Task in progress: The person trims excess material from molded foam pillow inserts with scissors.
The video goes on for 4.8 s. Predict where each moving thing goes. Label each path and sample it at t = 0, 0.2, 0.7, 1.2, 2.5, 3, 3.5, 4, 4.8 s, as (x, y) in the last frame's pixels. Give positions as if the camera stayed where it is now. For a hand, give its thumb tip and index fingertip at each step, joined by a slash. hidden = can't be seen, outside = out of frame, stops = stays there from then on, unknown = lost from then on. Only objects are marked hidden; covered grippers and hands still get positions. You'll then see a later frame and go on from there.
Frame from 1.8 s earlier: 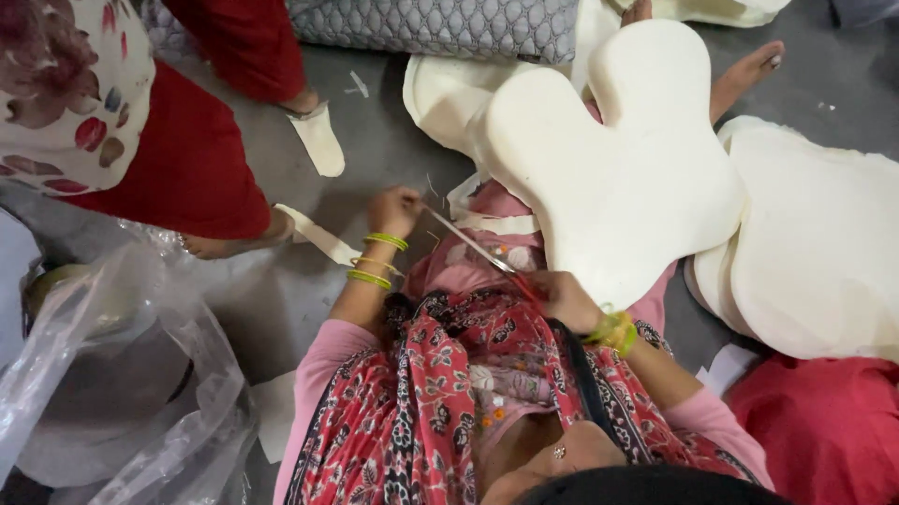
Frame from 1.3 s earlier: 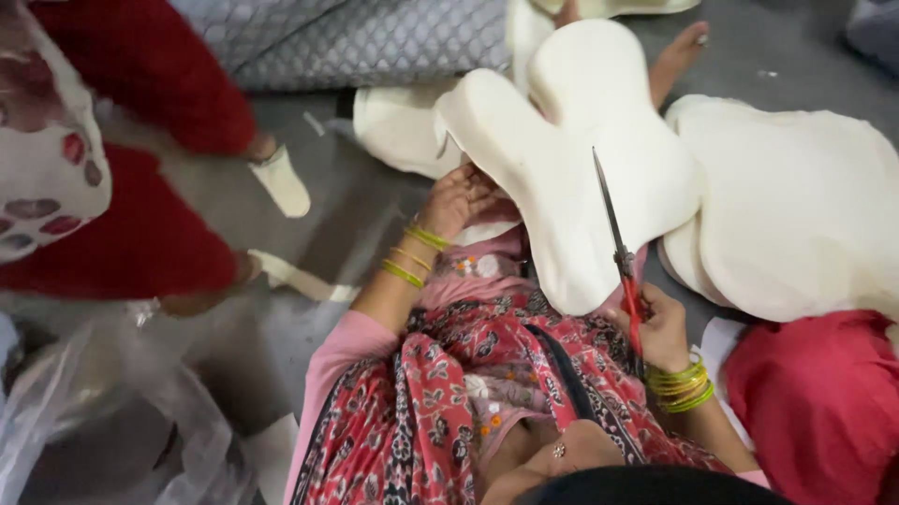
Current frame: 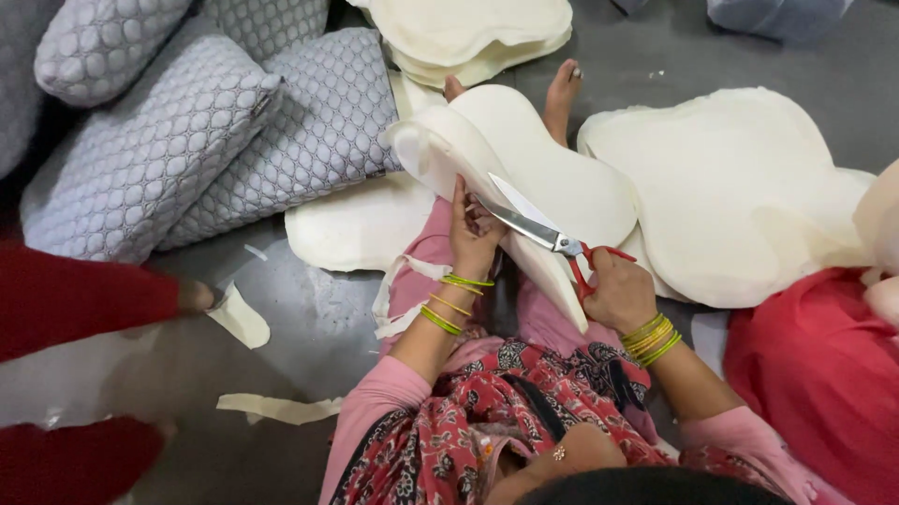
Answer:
red-handled scissors: (559, 243) (558, 241) (546, 233) (606, 244) (594, 272) (573, 300) (544, 307) (530, 306) (495, 302)
cream molded foam pillow insert: (520, 182) (517, 180) (522, 178) (504, 199) (510, 159) (506, 191) (509, 179) (515, 170) (525, 168)
left hand: (506, 225)/(459, 179) (505, 226)/(456, 180) (497, 225)/(452, 179) (462, 220)/(416, 204) (418, 237)/(412, 247) (469, 231)/(443, 216) (451, 250)/(446, 248) (449, 265)/(445, 259) (447, 268)/(432, 248)
right hand: (581, 278)/(595, 262) (579, 272)/(593, 260) (564, 254)/(581, 250) (587, 283)/(599, 274) (595, 330)/(602, 325) (579, 343)/(588, 336) (567, 344)/(571, 340) (558, 334)/(565, 337) (512, 326)/(519, 334)

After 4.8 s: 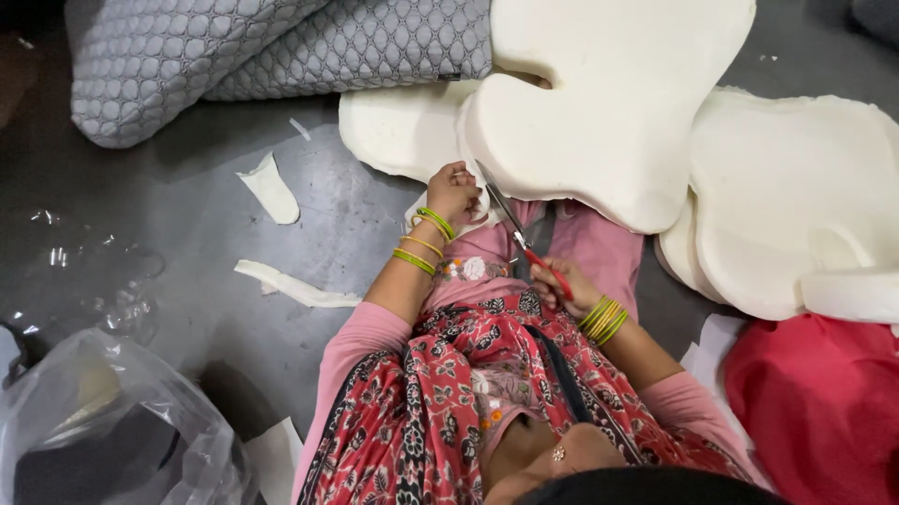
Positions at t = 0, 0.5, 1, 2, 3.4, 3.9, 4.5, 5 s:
red-handled scissors: (521, 240) (508, 239) (503, 232) (497, 221) (619, 269) (637, 300) (563, 273) (526, 235)
left hand: (479, 191)/(467, 165) (475, 175)/(471, 170) (465, 169)/(466, 169) (464, 171)/(464, 171) (505, 108)/(511, 119) (530, 180)/(535, 171) (498, 185)/(499, 186) (504, 187)/(505, 189)
right hand: (532, 269)/(536, 279) (514, 271)/(518, 277) (513, 257)/(516, 270) (500, 241)/(501, 255) (613, 322)/(605, 323) (635, 350)/(637, 342) (578, 314)/(577, 316) (528, 272)/(526, 284)

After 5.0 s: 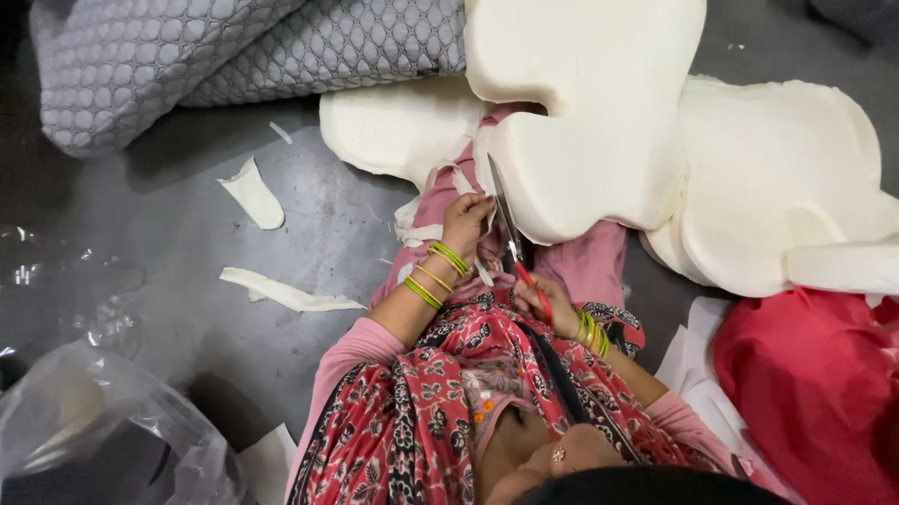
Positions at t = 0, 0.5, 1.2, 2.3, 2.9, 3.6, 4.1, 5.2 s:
red-handled scissors: (514, 248) (507, 252) (494, 227) (663, 297) (785, 274) outside (781, 268) (762, 297)
cream molded foam pillow insert: (590, 112) (599, 112) (600, 114) (598, 105) (665, 160) (605, 92) (560, 136) (570, 150)
curled foam trimming strip: hidden hidden hidden hidden (567, 190) (589, 210) (572, 173) (600, 168)
left hand: (491, 201)/(491, 203) (492, 201)/(489, 206) (486, 206)/(481, 209) (557, 114)/(560, 115) (578, 200)/(598, 160) (643, 201)/(778, 39) (621, 190)/(669, 115) (621, 185)/(662, 180)
right hand: (517, 286)/(515, 297) (503, 285)/(492, 285) (494, 250)/(482, 268) (653, 345)/(636, 341) (712, 326)/(715, 309) (812, 339)/(871, 321) (742, 322)/(798, 307) (763, 351)/(811, 335)

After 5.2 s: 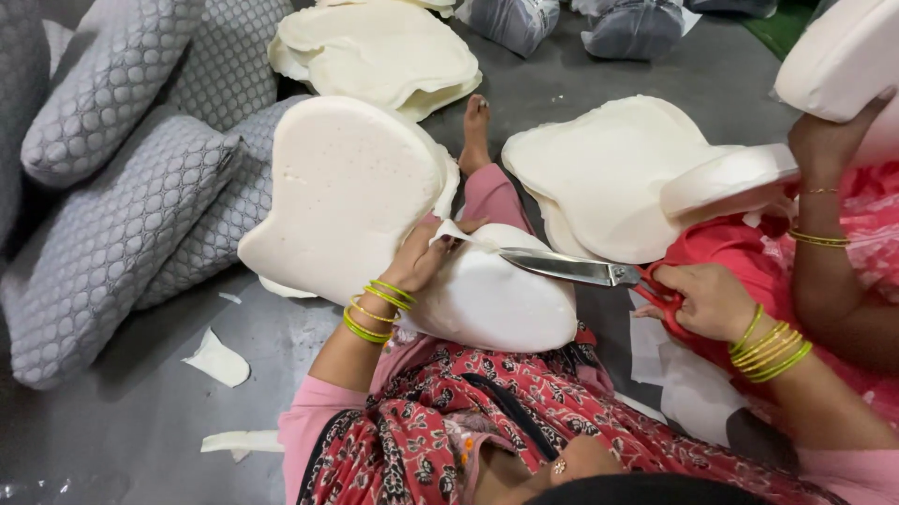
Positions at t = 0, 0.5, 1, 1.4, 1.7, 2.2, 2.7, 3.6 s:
red-handled scissors: (618, 274) (623, 272) (626, 269) (639, 269) (648, 265) (642, 258) (577, 263) (618, 264)
cream molded foam pillow insert: (400, 231) (410, 230) (410, 233) (418, 235) (425, 234) (430, 241) (442, 274) (481, 279)
curled foam trimming strip: (449, 231) (469, 222) (474, 225) (483, 226) (482, 222) (475, 223) (249, 261) (231, 357)
left hand: (448, 240)/(481, 223) (470, 233)/(492, 233) (480, 227)/(511, 230) (485, 235)/(516, 235) (490, 225)/(515, 230) (484, 225)/(514, 225) (280, 266)/(319, 281) (417, 206)/(382, 186)
right hand: (643, 316)/(666, 286) (642, 326)/(672, 287) (652, 318)/(677, 274) (679, 320)/(691, 272) (706, 310)/(714, 265) (728, 289)/(703, 253) (573, 305)/(573, 292) (606, 301)/(609, 295)

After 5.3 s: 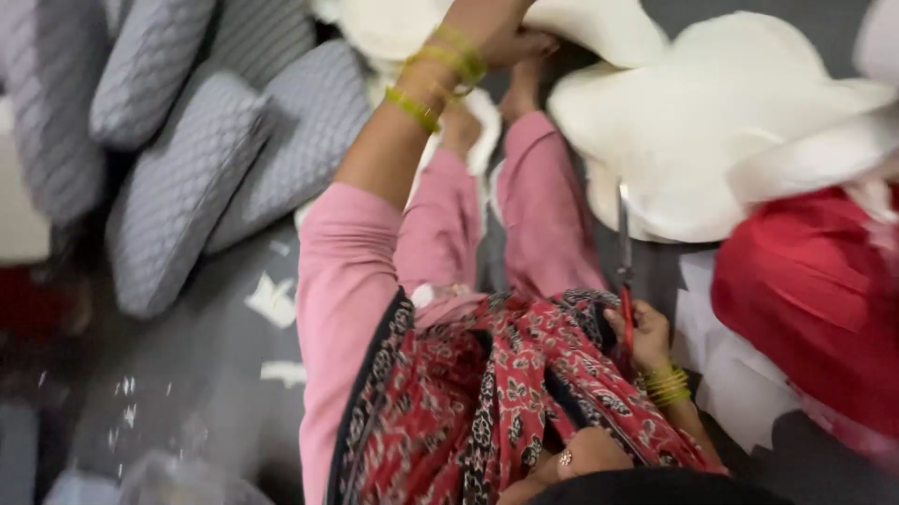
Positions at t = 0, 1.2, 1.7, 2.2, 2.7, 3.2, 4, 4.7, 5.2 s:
red-handled scissors: (625, 274) (630, 269) (646, 268) (676, 244) (679, 261) (645, 260) (673, 258) (701, 254) (675, 259)
cream foam pillow insert with ragged edges: (471, 140) (407, 145) (372, 96) (437, 144) (498, 189) (503, 204) (498, 181) (475, 86) (490, 139)
long thin foam strip: hidden hidden (380, 159) (385, 214) (390, 267) (366, 290) (323, 325) stops
left hand: (523, 57)/(522, 8) (389, 187)/(383, 193) (304, 79)/(323, 84) unknown
right hand: (605, 315)/(612, 318) (615, 311)/(619, 314) (630, 316)/(635, 317) (647, 295)/(654, 298) (645, 300)/(662, 298) (615, 301)/(631, 296) (637, 303)/(650, 299) (654, 295)/(668, 291) (641, 302)/(654, 297)

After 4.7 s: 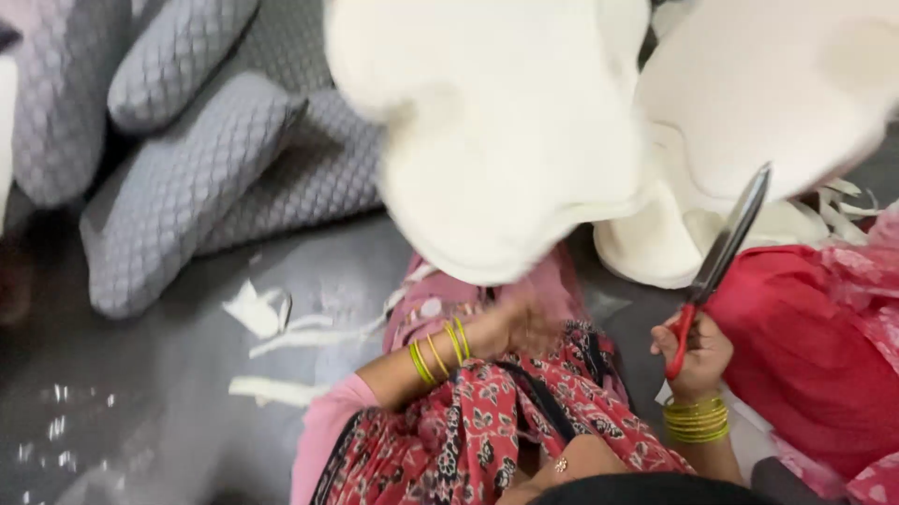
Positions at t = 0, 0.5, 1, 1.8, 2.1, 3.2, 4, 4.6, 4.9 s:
red-handled scissors: (698, 290) (672, 293) (658, 299) (642, 316) (622, 354) (578, 335) (578, 342) (569, 328) (568, 327)
cream foam pillow insert with ragged edges: (499, 112) (494, 164) (509, 149) (486, 196) (491, 202) stops
left hand: (468, 235)/(501, 222) (378, 182)/(385, 185) (428, 142)/(437, 131) (461, 297)/(486, 298) (536, 289)/(546, 300) (541, 283)/(546, 284) (543, 285)/(550, 283) stops
right hand: (652, 327)/(665, 324) (638, 333)/(650, 329) (632, 335)/(639, 337) (641, 370)/(636, 359) (633, 403)/(632, 397) (595, 370)/(598, 380) (583, 377)/(585, 385) (574, 359)/(583, 373) (571, 361)/(584, 377)

